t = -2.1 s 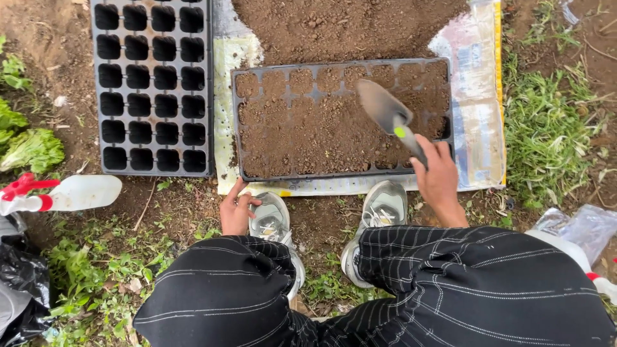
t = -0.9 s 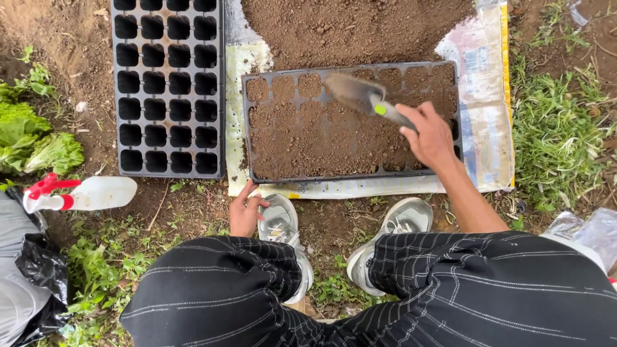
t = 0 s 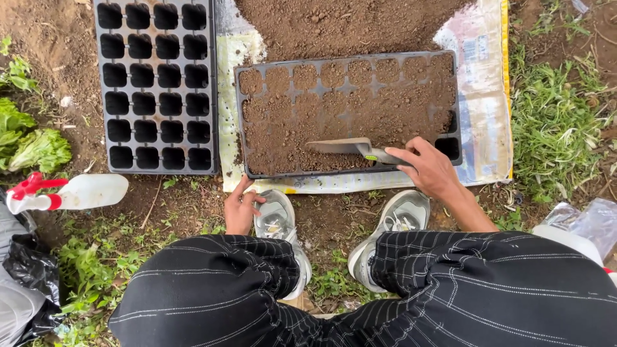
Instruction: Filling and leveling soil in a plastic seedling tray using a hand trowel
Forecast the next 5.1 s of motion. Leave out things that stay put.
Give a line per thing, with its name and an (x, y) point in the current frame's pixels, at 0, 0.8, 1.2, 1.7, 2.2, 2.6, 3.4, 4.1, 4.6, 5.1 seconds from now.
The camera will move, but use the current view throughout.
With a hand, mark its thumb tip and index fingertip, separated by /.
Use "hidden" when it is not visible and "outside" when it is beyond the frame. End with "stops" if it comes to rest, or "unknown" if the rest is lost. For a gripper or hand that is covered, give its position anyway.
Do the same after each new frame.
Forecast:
gray hand trowel with green spot: (361, 150) (355, 146) (344, 146) (302, 176) (382, 154) (329, 155) (368, 145) (399, 159) (409, 159) (431, 100)
right hand: (396, 163)/(387, 151) (387, 170)/(381, 151) (377, 172)/(375, 153) (334, 204)/(327, 188) (413, 184)/(409, 169) (349, 185)/(344, 169) (378, 189)/(377, 173) (416, 200)/(412, 186) (437, 194)/(432, 178) (463, 132)/(456, 115)

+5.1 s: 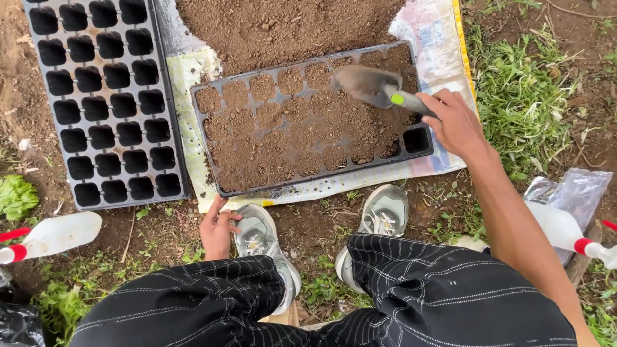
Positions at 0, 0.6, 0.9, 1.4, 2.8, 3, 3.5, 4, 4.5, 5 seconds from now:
gray hand trowel with green spot: (387, 93) (379, 120) (378, 86) (392, 116) (411, 93) (408, 120) (383, 89) (359, 131) (387, 134) (364, 160)
right hand: (423, 120)/(413, 104) (419, 135)/(413, 116) (414, 120)/(408, 101) (431, 125)/(425, 106) (445, 121)/(442, 102) (445, 139)/(439, 126) (413, 114)/(410, 94) (403, 139)/(396, 127) (416, 167)/(412, 146) (392, 200)/(395, 175)

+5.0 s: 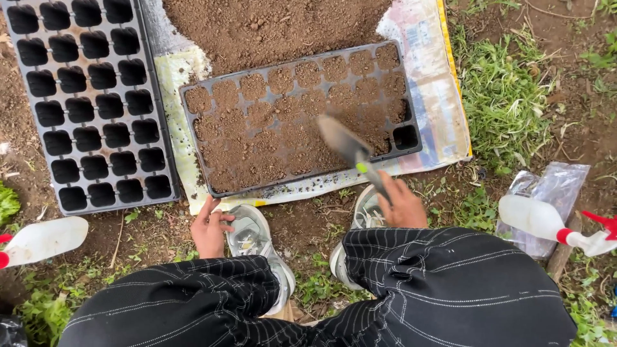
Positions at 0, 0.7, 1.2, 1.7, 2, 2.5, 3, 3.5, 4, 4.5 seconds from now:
gray hand trowel with green spot: (356, 157) (322, 178) (382, 155) (368, 160) (366, 161) (382, 142) (361, 139) (405, 136) (400, 124) (449, 105)
right hand: (383, 195)/(386, 171) (353, 213)/(349, 199) (398, 193)/(393, 184) (398, 194)/(394, 180) (378, 196)/(373, 183) (404, 180)/(401, 170) (384, 178)/(377, 167) (412, 178)/(403, 170) (410, 162)/(401, 157) (455, 149)/(454, 135)

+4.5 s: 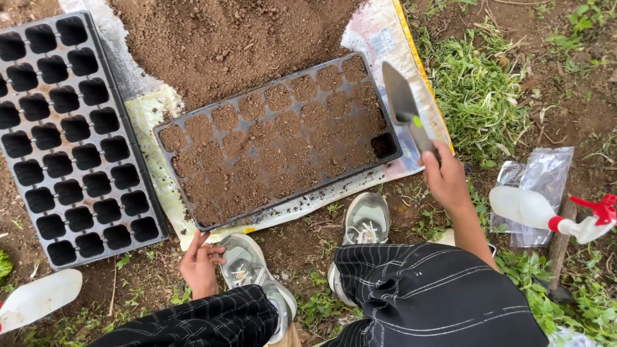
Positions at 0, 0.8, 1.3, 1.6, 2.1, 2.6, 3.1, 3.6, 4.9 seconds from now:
gray hand trowel with green spot: (412, 114) (399, 131) (402, 144) (405, 128) (316, 28) outside (428, 104) (429, 164) (272, 21)
right hand: (424, 156)/(422, 141) (419, 175)/(425, 156) (425, 190)/(429, 172) (430, 156)/(435, 138) (339, 53)/(340, 40) (315, 28)/(314, 11) (466, 158)/(464, 135) (477, 182)/(473, 166) (307, 42)/(305, 31)

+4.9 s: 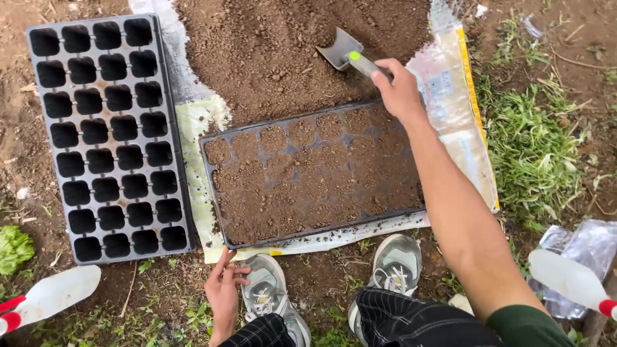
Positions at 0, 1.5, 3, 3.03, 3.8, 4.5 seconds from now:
gray hand trowel with green spot: (348, 53) (489, 221) (471, 242) (471, 240) (469, 208) (478, 192)
left hand: (233, 269)/(226, 246) (241, 269)/(239, 248) stops
right hand: (379, 79)/(378, 67) (515, 272)/(522, 252) (495, 289)/(501, 269) (495, 290)/(501, 270) (491, 252)/(500, 235) (494, 239)/(500, 221)

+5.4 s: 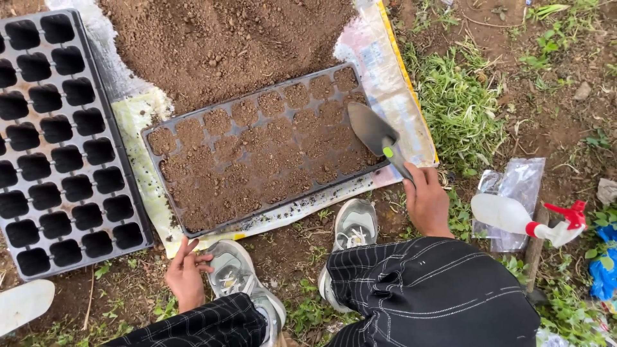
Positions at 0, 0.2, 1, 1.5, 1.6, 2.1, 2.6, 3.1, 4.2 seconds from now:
gray hand trowel with green spot: (384, 144) (404, 130) (390, 144) (408, 138) (405, 138) (391, 150) (385, 164) (359, 172) (243, 189)
left hand: (192, 257)/(184, 236) (191, 257)/(184, 237) (191, 258)/(184, 238) (191, 259)/(183, 239) (190, 259)/(182, 239) (189, 260)/(181, 240) (187, 261)/(179, 241) (183, 265)/(177, 245) (163, 266)/(163, 251)
right hand: (409, 177)/(411, 161) (410, 178)/(413, 161) (410, 184)/(414, 167) (423, 180)/(425, 163) (420, 185)/(420, 167) (415, 190)/(419, 172) (407, 207)/(408, 189) (384, 213)/(385, 192) (289, 204)/(276, 188)

